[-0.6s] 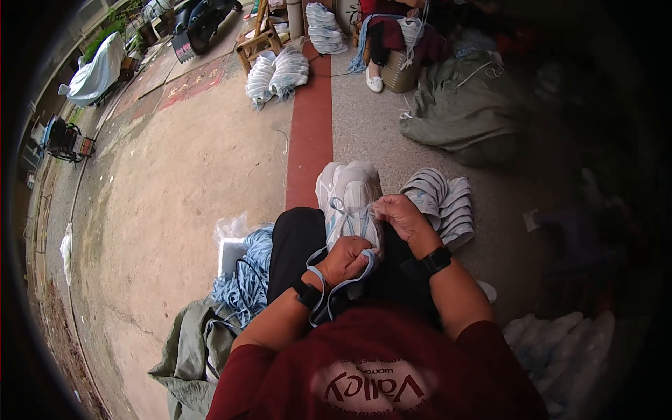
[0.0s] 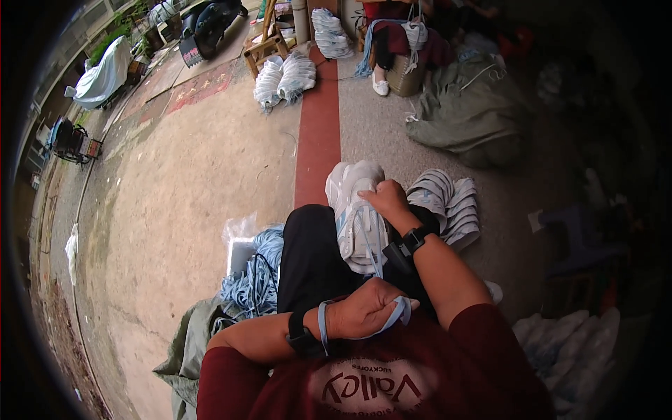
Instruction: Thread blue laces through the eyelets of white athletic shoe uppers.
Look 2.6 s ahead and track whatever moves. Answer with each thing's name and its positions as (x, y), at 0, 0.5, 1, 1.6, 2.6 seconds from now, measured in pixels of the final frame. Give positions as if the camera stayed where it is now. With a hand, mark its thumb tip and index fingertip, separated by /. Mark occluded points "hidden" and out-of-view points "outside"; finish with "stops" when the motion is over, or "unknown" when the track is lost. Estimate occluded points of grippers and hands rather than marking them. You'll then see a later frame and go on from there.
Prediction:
blue shoelace: (380, 286) (386, 298) (385, 249) (318, 266) (364, 215)
left hand: (413, 310)/(397, 317) (403, 305)/(391, 300) (411, 300)/(401, 293) (292, 258)/(307, 278) (333, 231)/(337, 226)
right hand: (359, 195)/(378, 200) (378, 231)/(378, 226) (368, 221)/(365, 211) (379, 226)/(382, 229) (398, 226)/(395, 225)

